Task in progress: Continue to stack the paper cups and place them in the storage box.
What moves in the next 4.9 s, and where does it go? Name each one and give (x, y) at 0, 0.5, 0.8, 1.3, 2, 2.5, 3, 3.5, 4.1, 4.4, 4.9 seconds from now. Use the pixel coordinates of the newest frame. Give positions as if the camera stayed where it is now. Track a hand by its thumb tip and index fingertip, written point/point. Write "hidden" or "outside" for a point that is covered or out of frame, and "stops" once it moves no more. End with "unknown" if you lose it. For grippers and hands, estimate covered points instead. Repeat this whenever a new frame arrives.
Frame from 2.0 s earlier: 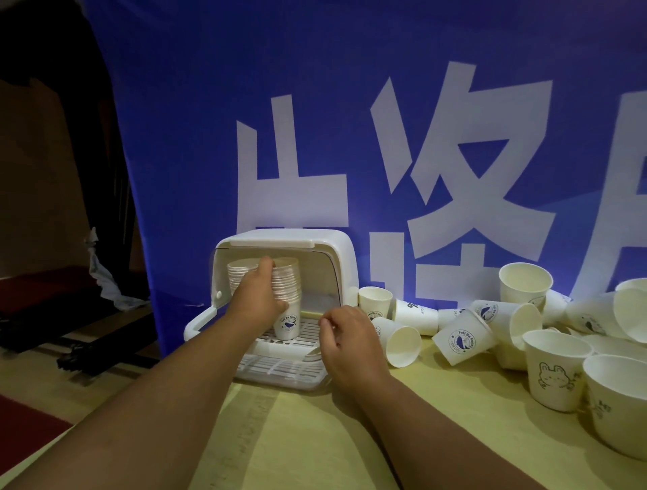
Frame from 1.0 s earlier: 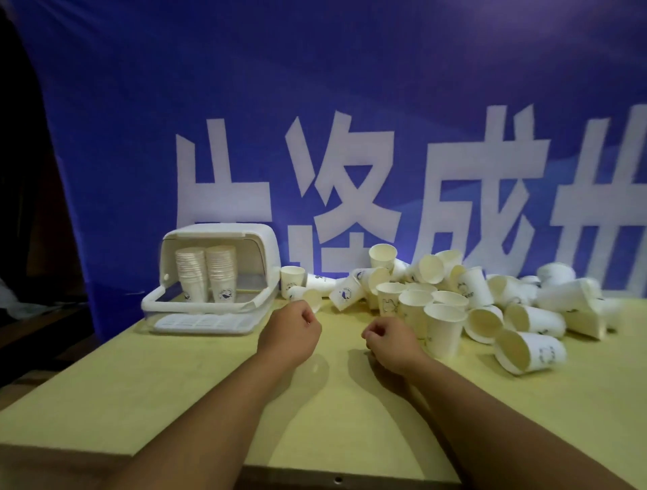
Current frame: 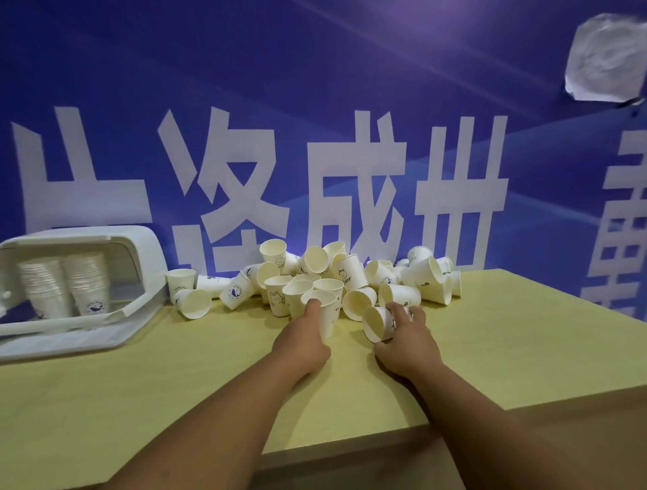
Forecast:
white paper cup: (320, 311) (284, 326) (250, 340) (202, 352) (84, 283) (113, 312) (108, 317) (116, 327) hidden hidden hidden
white paper cup: (384, 322) (375, 325) (338, 314) (239, 310) (163, 271) (138, 265) (101, 288) (106, 303) stops
left hand: (320, 345)/(318, 304) (294, 330)/(276, 335) (261, 339)/(234, 315) (207, 350)/(186, 302) (91, 272)/(52, 254) (120, 292)/(93, 282) (112, 307)/(77, 269) (90, 296)/(90, 292) (155, 305)/(149, 316) (233, 314)/(229, 320) (294, 316)/(293, 293)
right hand: (379, 345)/(387, 307) (372, 312)/(388, 308) (336, 301)/(339, 316) (210, 321)/(223, 321) (139, 274)/(160, 267) (116, 269)/(149, 250) (103, 273)/(128, 254) (123, 291)/(122, 286) (199, 295)/(197, 298) (277, 299)/(273, 305) (329, 310)/(330, 286)

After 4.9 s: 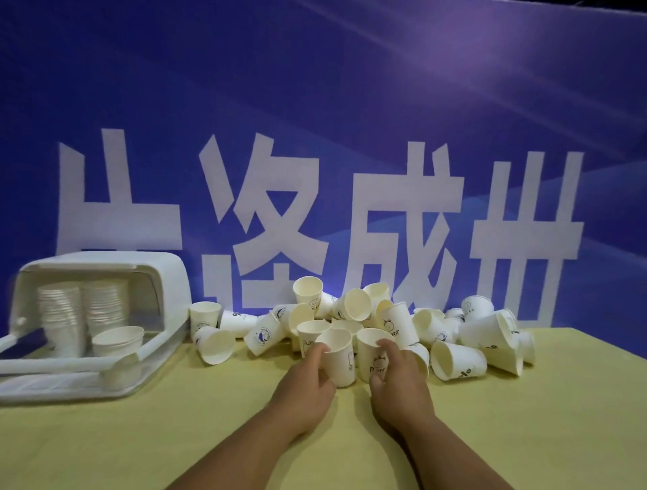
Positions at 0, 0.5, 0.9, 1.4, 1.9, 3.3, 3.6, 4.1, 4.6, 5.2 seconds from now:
white paper cup: (337, 356) (313, 363) (226, 356) (121, 302) (114, 329) hidden hidden hidden hidden hidden
paper cup with deer print: (373, 353) (376, 358) (288, 334) (198, 308) (163, 291) hidden (115, 334) (115, 334) (115, 334) hidden
paper cup with whale logo: (265, 333) (265, 333) (265, 333) (265, 333) (265, 333) (265, 333) (265, 333) (243, 373) (224, 351) (127, 299)
white printed paper cup: hidden hidden hidden hidden (238, 350) (238, 350) (238, 350) (264, 376) (265, 333) (157, 285)
left hand: (333, 378)/(333, 348) (325, 361)/(303, 368) (243, 350)/(212, 324) (131, 298)/(93, 277) (128, 324)/(108, 304) (131, 326)/(127, 335) (187, 357)/(190, 354) (232, 386)/(237, 335) (216, 369)/(206, 325) (128, 311)/(84, 274)
right hand: (375, 374)/(377, 342) (366, 355)/(382, 371) (273, 328)/(294, 325) (184, 295)/(221, 277) (155, 279)/(191, 267) (171, 315)/(167, 320) (235, 332)/(233, 336) (261, 364)/(282, 363) (283, 327)/(281, 335) (182, 282)/(182, 282)

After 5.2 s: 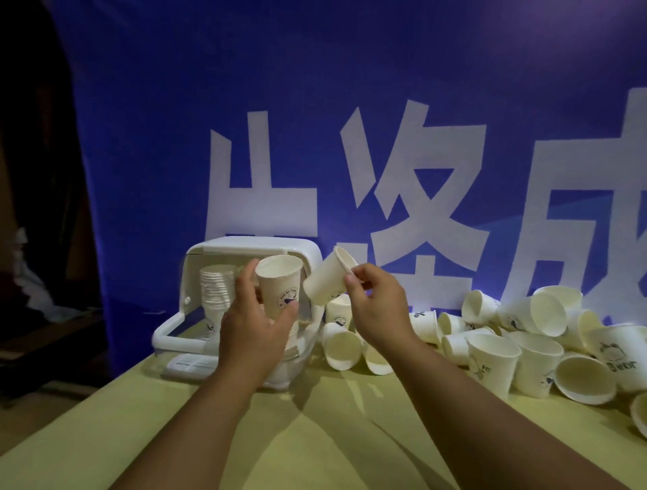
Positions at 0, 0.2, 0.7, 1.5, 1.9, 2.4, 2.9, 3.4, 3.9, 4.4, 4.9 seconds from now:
paper cup with whale logo: (280, 287) (268, 291) (284, 319) hidden hidden hidden hidden hidden hidden hidden hidden
white printed paper cup: (330, 276) (313, 275) (303, 270) (281, 319) (285, 317) (285, 317) (285, 317) (285, 317) (285, 317) hidden hidden
paper cup with whale logo: (341, 347) (341, 347) (341, 347) (341, 347) (341, 347) (341, 347) (354, 344) (306, 301) (260, 284) (274, 302) (275, 316)
white paper cup: (377, 357) (377, 357) (377, 357) (377, 357) (377, 357) (380, 350) (396, 338) (383, 318) (332, 272) (317, 255) (289, 280)
left hand: (294, 302)/(256, 259) (286, 303)/(249, 266) (293, 322)/(272, 298) (272, 308)/(264, 300) (276, 301)/(280, 303) (359, 365)/(358, 351) (363, 370)/(342, 321) (327, 309)/(289, 275) (267, 282)/(236, 261) (285, 304)/(259, 271) (301, 316)/(253, 272)
right hand: (348, 273)/(348, 273) (333, 262)/(332, 261) (324, 269)/(321, 263) (296, 309)/(294, 303) (310, 318)/(310, 309) (386, 352)/(391, 347) (373, 349)/(399, 322) (362, 313)/(400, 282) (322, 259)/(354, 244) (302, 247)/(344, 228) (269, 278)/(305, 245)

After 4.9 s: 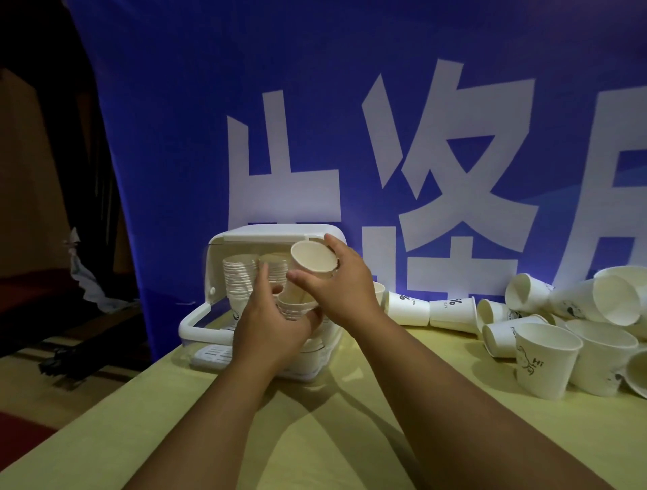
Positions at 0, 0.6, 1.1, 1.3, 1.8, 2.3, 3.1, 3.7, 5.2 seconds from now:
white paper cup: (309, 268) (302, 301) (303, 301) (303, 301) (303, 301) (303, 301) (303, 301) (303, 301) hidden
white printed paper cup: outside outside outside outside outside outside outside (452, 414) (297, 287)
white printed paper cup: hidden hidden hidden hidden outside outside outside outside (352, 252)
left hand: (323, 306)/(273, 260) (281, 289)/(292, 288) (300, 292)/(298, 307) (347, 320)/(340, 349) outside outside outside (469, 381)/(468, 387) (312, 289)/(284, 261)
right hand: (288, 266)/(326, 229) (319, 284)/(315, 286) (345, 294)/(341, 298) (390, 314)/(384, 321) outside outside outside outside (337, 248)/(365, 243)

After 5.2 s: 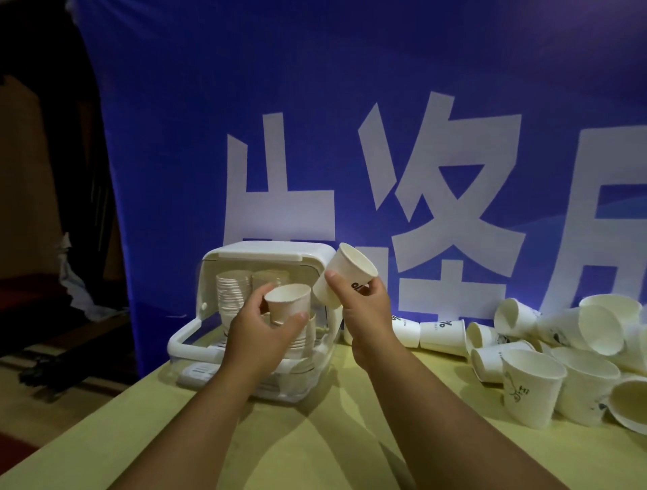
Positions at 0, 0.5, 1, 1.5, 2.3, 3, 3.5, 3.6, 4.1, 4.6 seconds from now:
white printed paper cup: (289, 306) (289, 319) hidden hidden hidden hidden hidden hidden hidden hidden
white printed paper cup: (345, 274) (307, 285) (292, 312) (293, 313) (293, 313) (293, 313) (293, 313) (293, 313) (293, 313) hidden
paper cup with bear print: outside outside outside outside outside outside outside outside (500, 402) (310, 293)
white printed paper cup: outside outside outside outside outside outside outside outside outside (409, 336)
left hand: (304, 309)/(277, 280) (293, 316)/(283, 293) (272, 304)/(279, 301) (274, 308)/(274, 320) (566, 473)/outside outside outside outside (553, 416)/(490, 374) (329, 289)/(294, 262)
right hand: (329, 270)/(357, 265) (291, 288)/(321, 265) (313, 299)/(310, 294) (323, 314)/(316, 317) (614, 442)/(608, 460) outside outside outside (606, 413)/outside (390, 301)/(429, 285)

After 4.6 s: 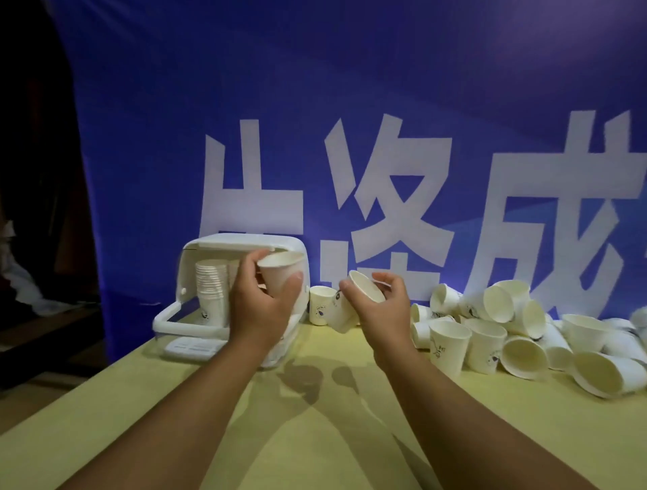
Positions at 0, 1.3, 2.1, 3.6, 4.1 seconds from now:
paper cup with bear print: (282, 275) (266, 294) hidden hidden hidden
white printed paper cup: (353, 301) (265, 279) (268, 289) stops
white printed paper cup: (607, 374) (607, 374) (607, 374) (607, 374) (584, 382)
paper cup with bear print: (629, 347) (629, 347) (629, 347) (629, 347) outside
left hand: (297, 271)/(269, 250) (249, 288)/(248, 264) (259, 290)/(257, 300) outside/(637, 383) (578, 384)/(590, 377)
right hand: (343, 280)/(373, 269) (270, 259)/(297, 239) (299, 289)/(294, 292) outside outside

